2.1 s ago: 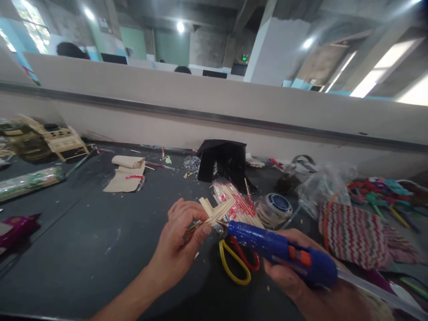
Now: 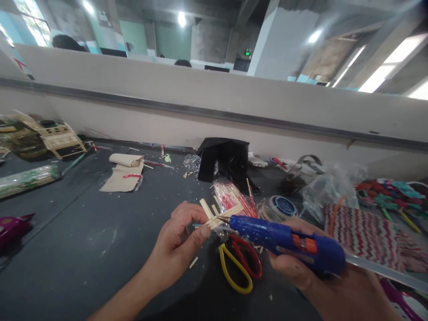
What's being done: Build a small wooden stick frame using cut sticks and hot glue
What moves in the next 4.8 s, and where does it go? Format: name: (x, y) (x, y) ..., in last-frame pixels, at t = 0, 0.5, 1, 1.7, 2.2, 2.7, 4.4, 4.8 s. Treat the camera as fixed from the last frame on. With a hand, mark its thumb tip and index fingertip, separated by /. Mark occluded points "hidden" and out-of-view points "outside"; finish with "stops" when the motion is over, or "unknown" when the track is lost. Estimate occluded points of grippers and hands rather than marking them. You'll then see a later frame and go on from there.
small wooden stick table: (215, 218) (209, 216) (208, 216) (197, 214) (212, 215) (210, 207) (198, 174) (199, 175)
blue hot glue gun: (290, 242) (275, 246) (273, 245) (278, 243) (267, 233) (252, 221) hidden (255, 195)
left hand: (208, 227)/(209, 230) (204, 228)/(205, 230) (202, 227)/(203, 229) (174, 205)/(175, 209) (182, 195)/(189, 198) (186, 188)/(191, 186) (206, 190)/(207, 165) (206, 190)/(210, 167)
right hand: (270, 251)/(273, 238) (258, 256)/(257, 250) (256, 251)/(257, 241) (284, 234)/(265, 242) (283, 222)/(257, 217) (257, 213)/(241, 215) unknown

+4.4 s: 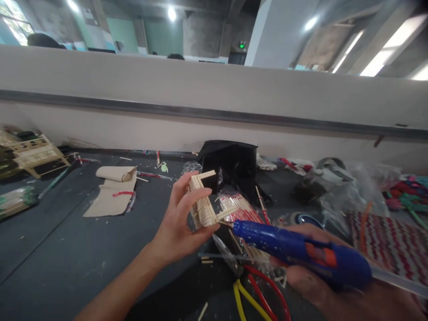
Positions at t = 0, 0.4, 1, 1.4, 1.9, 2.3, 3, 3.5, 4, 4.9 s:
small wooden stick table: (203, 203) (204, 205) (203, 202) (204, 203) (202, 202) (212, 225) (218, 234) (217, 232) (215, 232) (213, 227)
left hand: (215, 222)/(215, 194) (214, 222)/(219, 196) (209, 218)/(217, 196) (206, 217)/(216, 198) (209, 216)/(214, 194) (224, 226)/(205, 190) (233, 235)/(213, 197) (233, 236)/(214, 197) (230, 234)/(213, 195) (228, 231)/(210, 195)

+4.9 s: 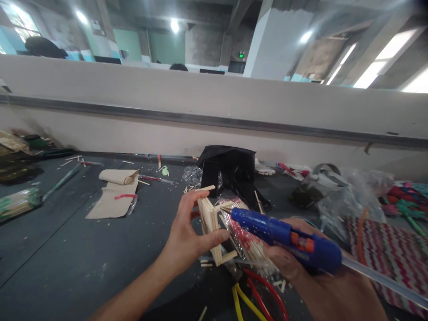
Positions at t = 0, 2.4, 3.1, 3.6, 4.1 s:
small wooden stick table: (212, 227) (182, 230) (203, 258) (190, 260) (194, 242)
blue hot glue gun: (288, 237) hidden hidden hidden (286, 314)
left hand: (227, 232)/(210, 198) (184, 231)/(157, 189) (181, 216)/(210, 215) (190, 214)/(237, 253) (177, 211)/(211, 217)

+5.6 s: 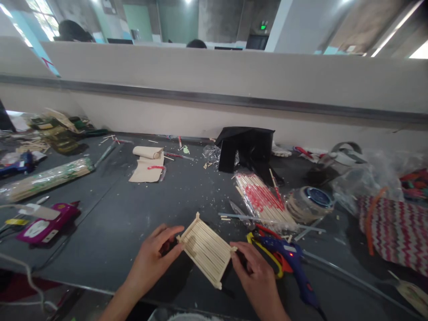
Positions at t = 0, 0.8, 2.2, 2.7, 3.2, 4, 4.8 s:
small wooden stick table: (207, 251) (214, 239) (205, 208) (225, 172) (230, 165) (230, 162) (227, 166)
left hand: (181, 244)/(185, 233) (181, 226)/(185, 221) (204, 203)/(198, 201) (210, 170)/(206, 174) (217, 162)/(213, 165) (204, 170)/(205, 168) (215, 164)/(219, 162)
right hand: (234, 253)/(229, 247) (247, 235)/(241, 233) (210, 196)/(203, 196) (245, 200)/(238, 199) (244, 195)/(243, 212) (269, 153)/(248, 168) (251, 172)/(242, 164)

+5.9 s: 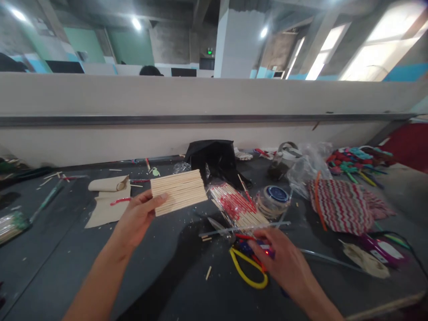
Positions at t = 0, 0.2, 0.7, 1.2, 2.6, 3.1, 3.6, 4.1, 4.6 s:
small wooden stick table: (179, 192) (170, 214) (164, 254) (164, 261) (166, 258) (167, 258) (164, 258) (140, 248) (138, 250)
blue hot glue gun: (261, 249) (261, 254) (266, 254) (284, 243) (190, 209) (189, 211) (188, 219) stops
left hand: (168, 194)/(171, 187) (162, 216)/(165, 208) (152, 258)/(156, 250) (153, 265)/(159, 256) (158, 287)/(135, 239) (146, 274)/(122, 247) (147, 268)/(139, 249) (112, 260)/(97, 247) (146, 278)/(142, 252)
right hand: (252, 240)/(253, 238) (255, 254)/(256, 243) (266, 260)/(278, 242) (291, 257)/(300, 244) (189, 212)/(198, 205) (191, 214)/(198, 201) (196, 230)/(194, 222) (195, 241)/(192, 235) (197, 239)/(193, 233)

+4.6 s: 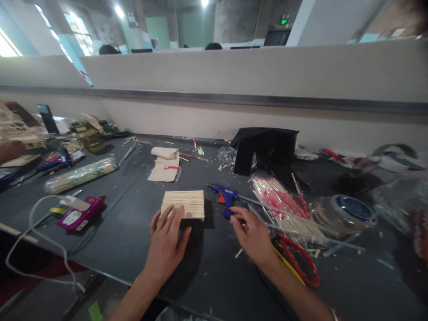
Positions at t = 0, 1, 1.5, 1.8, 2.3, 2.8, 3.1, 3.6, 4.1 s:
left hand: (186, 228)/(186, 207) (180, 218)/(179, 203) (183, 235)/(190, 225) (168, 208)/(166, 193) (183, 194)/(185, 192) (167, 211)/(166, 202) (186, 207)/(194, 197) (188, 205)/(197, 195) (176, 188)/(173, 182)
right hand: (234, 217)/(230, 210) (232, 218)/(228, 213) (231, 219)/(226, 215) (230, 220)/(226, 217) (228, 222)/(223, 220) stops

